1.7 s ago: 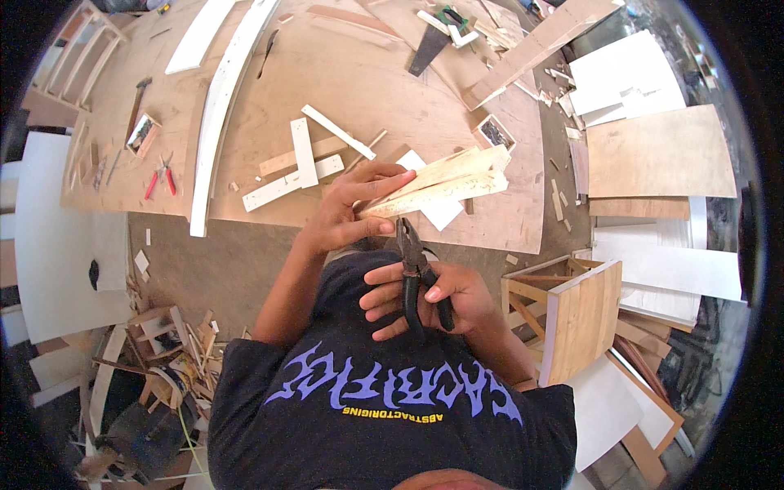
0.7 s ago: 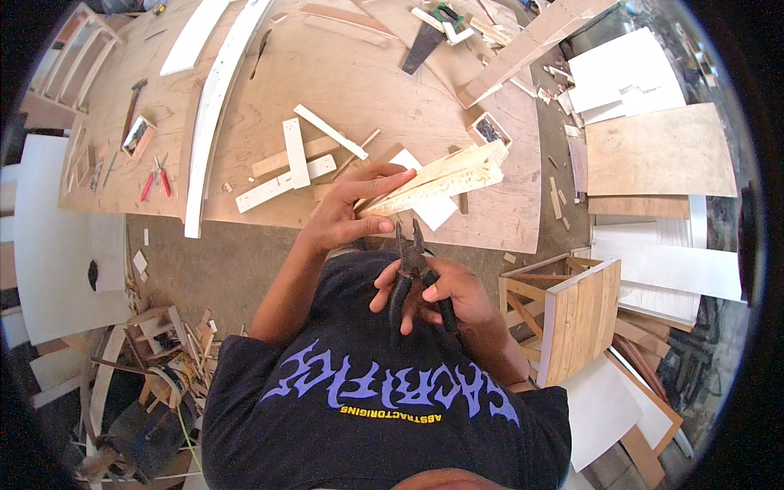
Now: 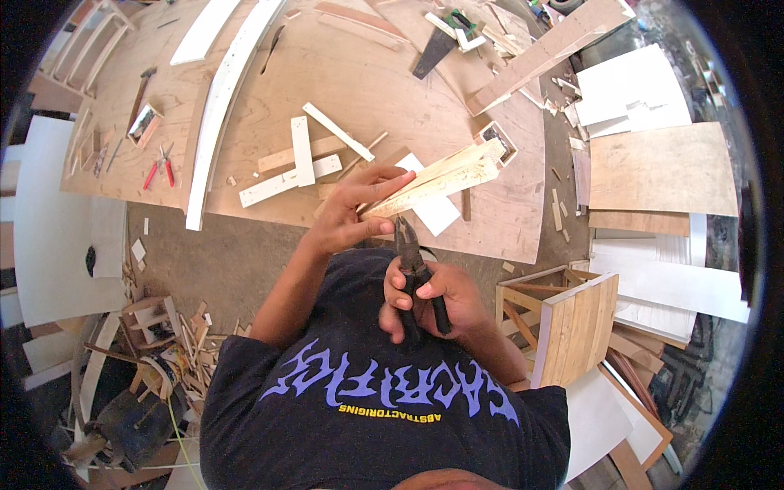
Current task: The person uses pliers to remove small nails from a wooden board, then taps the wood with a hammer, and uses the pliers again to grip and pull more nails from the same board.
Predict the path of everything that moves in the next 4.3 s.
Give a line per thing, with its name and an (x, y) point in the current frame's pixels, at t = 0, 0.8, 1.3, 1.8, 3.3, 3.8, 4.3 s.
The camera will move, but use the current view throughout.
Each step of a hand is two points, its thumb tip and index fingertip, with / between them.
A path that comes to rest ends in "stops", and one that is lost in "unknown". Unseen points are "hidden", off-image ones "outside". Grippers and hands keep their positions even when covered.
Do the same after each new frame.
black-handled pliers: (414, 269) (406, 254) (410, 248) (410, 262) (496, 315) (495, 310) (501, 299)
layered wooden board with nails: (435, 180) (422, 156) (426, 146) (416, 161) (503, 235) (497, 230) (500, 215)
left hand: (395, 234)/(411, 174) (391, 218)/(399, 158) (396, 207)/(399, 150) (390, 220)/(392, 163) (475, 290)/(475, 237) (466, 286)/(471, 243) (469, 271)/(473, 237)
right hand: (424, 287)/(399, 282) (421, 276)/(400, 270) (425, 271)/(403, 263) (434, 286)/(392, 272) (498, 296)/(492, 328) (496, 291)/(495, 323) (502, 279)/(502, 311)

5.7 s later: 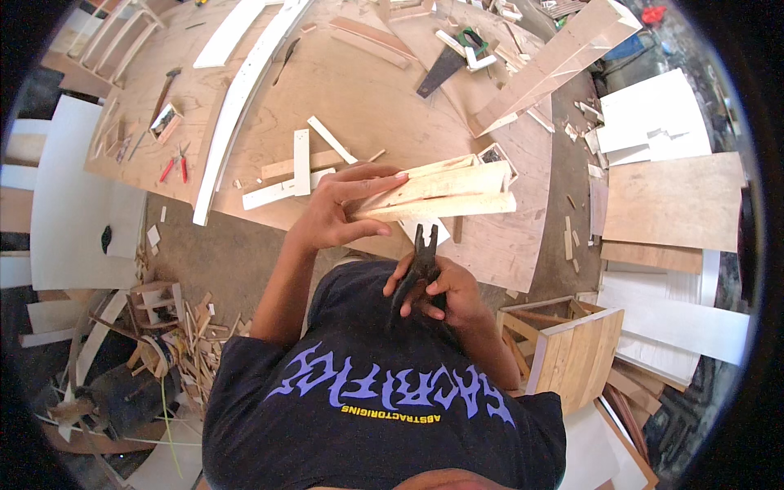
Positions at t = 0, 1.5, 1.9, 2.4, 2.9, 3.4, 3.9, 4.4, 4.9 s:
black-handled pliers: (423, 266) (451, 254) (438, 257) (431, 254) (427, 252) (430, 247) (476, 234) (492, 228) (492, 228)
layered wooden board with nails: (436, 190) (473, 195) (465, 196) (461, 197) (456, 197) (455, 192) (418, 204) (423, 206) (427, 201)
wooden-handled hammer: (458, 227) (458, 227) (458, 227) (458, 227) (458, 227) (458, 227) (458, 227) (458, 227) (473, 203)
left hand: (391, 240)/(404, 176) (437, 225)/(440, 195) (422, 225)/(428, 193) (411, 220)/(418, 191) (406, 218)/(413, 193) (414, 204)/(412, 188) (407, 195)/(404, 193) (411, 204)/(412, 193) (425, 215)/(412, 194)
right hand: (432, 283)/(401, 275) (452, 257)/(438, 270) (442, 254)/(423, 270) (440, 246)/(423, 271) (439, 242)/(423, 269) (440, 237)/(411, 248) (470, 243)/(480, 229) (464, 231)/(478, 212) (470, 218)/(475, 210)

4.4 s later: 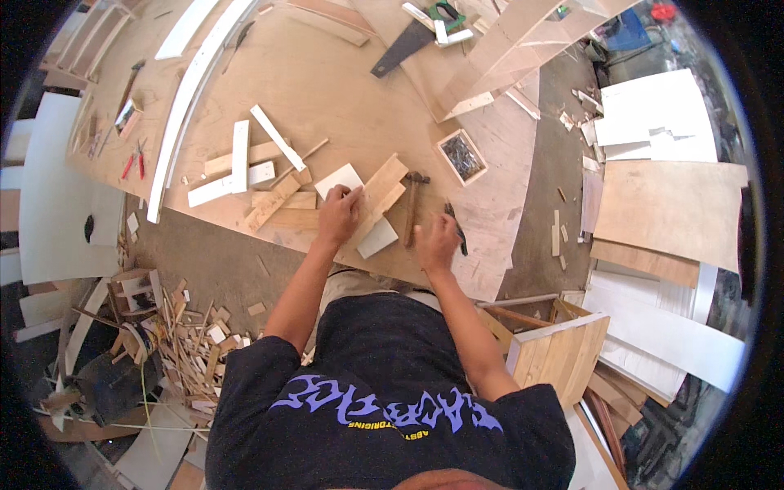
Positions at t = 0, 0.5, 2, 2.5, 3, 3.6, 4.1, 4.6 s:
layered wooden board with nails: (374, 201) (378, 195) (382, 193) (382, 193) (382, 193) (382, 193) (385, 195) (334, 191)
wooden-handled hammer: (412, 206) (429, 200) (390, 200) (390, 202) (390, 203) (395, 198) (416, 199) (418, 208)
left hand: (359, 199)/(361, 186) (374, 212)/(360, 188) (380, 198)/(364, 175) unknown
right hand: (421, 230)/(439, 209) (429, 216)/(437, 206) (399, 215)/(406, 213) (398, 216)/(407, 211) (397, 216)/(405, 213) (400, 214)/(407, 214) (415, 212)/(419, 215) (414, 220)/(425, 209)

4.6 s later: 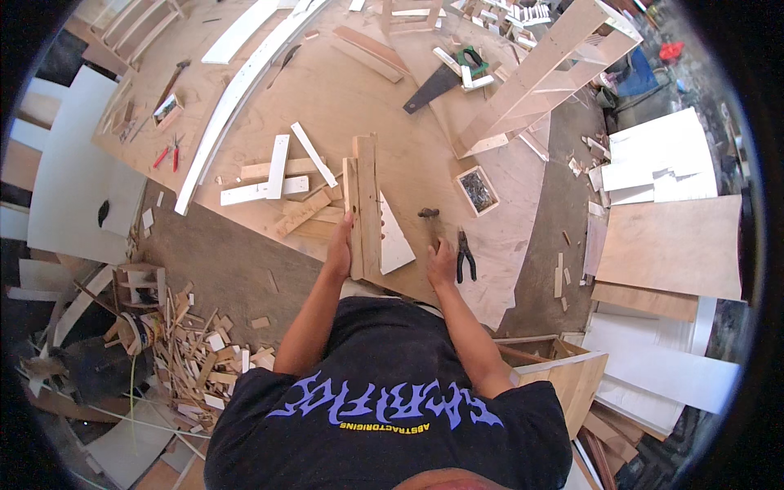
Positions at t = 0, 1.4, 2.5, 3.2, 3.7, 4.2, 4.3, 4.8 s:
black-handled pliers: (464, 255) (332, 238) (328, 215) (317, 216) (322, 221) (314, 216) (313, 215) (326, 216)
layered wooden board with nails: (363, 208) (328, 170) (323, 161) (315, 166) (312, 169) (311, 170) (313, 168) (322, 163)
left hand: (347, 212)/(374, 209) (282, 203)/(319, 187) (273, 200)/(311, 166) (289, 203)/(309, 166) (290, 186)/(312, 179) (288, 182)/(314, 181) (288, 183)/(315, 180) (298, 173)/(320, 184)
right hand: (429, 246)/(439, 237) (343, 249)/(336, 254) (341, 223)/(337, 242) (323, 223)/(320, 240) (326, 224)/(330, 244) (329, 213)/(321, 243) (332, 211)/(321, 242) (347, 209)/(332, 241)

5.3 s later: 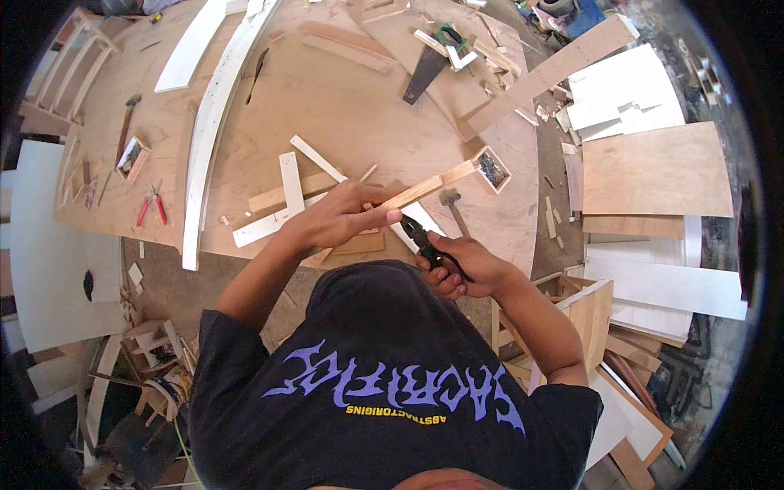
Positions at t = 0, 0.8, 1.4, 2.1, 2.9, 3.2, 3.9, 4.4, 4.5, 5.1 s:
black-handled pliers: (426, 246) (426, 231) (427, 233) (479, 242) (476, 216) (469, 246) (422, 259) (405, 263) (403, 261) (417, 248)
layered wooden board with nails: (410, 196) (394, 184) (396, 203) (383, 213) (412, 288) (411, 280) (352, 228) (336, 205) (334, 203) (299, 204)
left hand: (404, 216)/(399, 212) (394, 176)/(399, 194) (404, 197)/(402, 204) (385, 217)/(387, 210) (401, 291)/(418, 274) (392, 292)/(409, 254) (360, 223)/(304, 228) (341, 221)/(313, 206) (340, 220)/(310, 205) (305, 223)/(267, 205)
right hand: (432, 230)/(426, 265) (418, 237)/(426, 242) (419, 248)/(435, 240) (471, 243)/(470, 246) (474, 224)/(463, 216) (470, 254)/(459, 251) (410, 260)/(404, 259) (393, 256)/(390, 254) (392, 252)/(388, 249) (414, 252)/(403, 250)

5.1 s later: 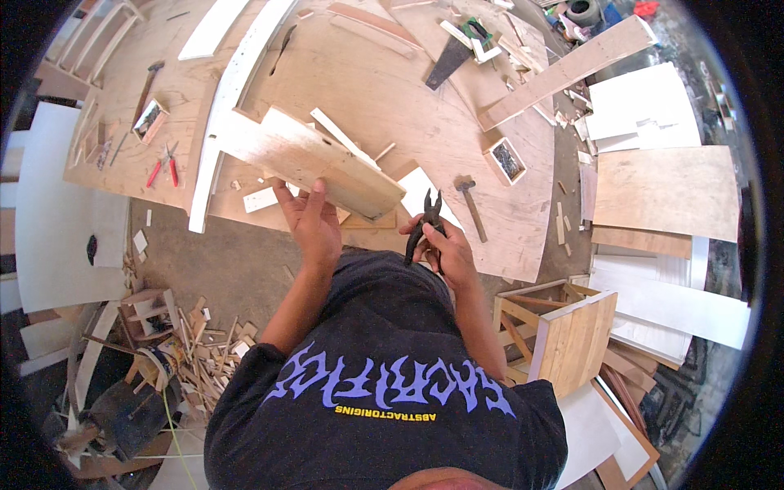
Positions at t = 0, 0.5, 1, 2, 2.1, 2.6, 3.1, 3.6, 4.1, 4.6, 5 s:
black-handled pliers: (429, 223) (418, 237) (418, 240) (466, 260) (472, 264) (458, 270) (418, 267) (409, 249) (438, 236) (457, 250) (489, 220)
layered wooden board with nails: (315, 164) (317, 158) (317, 179) (425, 224) (444, 231) (442, 235) (396, 227) (372, 221) (264, 171) (376, 194) (444, 197)
left hand: (319, 183)/(283, 163) (326, 181)/(284, 154) (327, 200)/(282, 173) (399, 251)/(370, 204) (463, 274)/(455, 202) (445, 265)/(451, 207) (404, 260)/(416, 192) (394, 250)/(387, 182) (270, 186)/(269, 136) (350, 181)/(382, 139) (461, 233)/(449, 170)
right hand: (426, 226)/(414, 224) (420, 238)/(407, 248) (420, 239)/(404, 248) (460, 269)/(463, 257) (466, 273)/(469, 261) (463, 292)/(444, 275) (418, 286)/(411, 285) (397, 262)/(411, 255) (422, 253)/(428, 254) (451, 247)/(446, 251) (485, 215)/(481, 212)

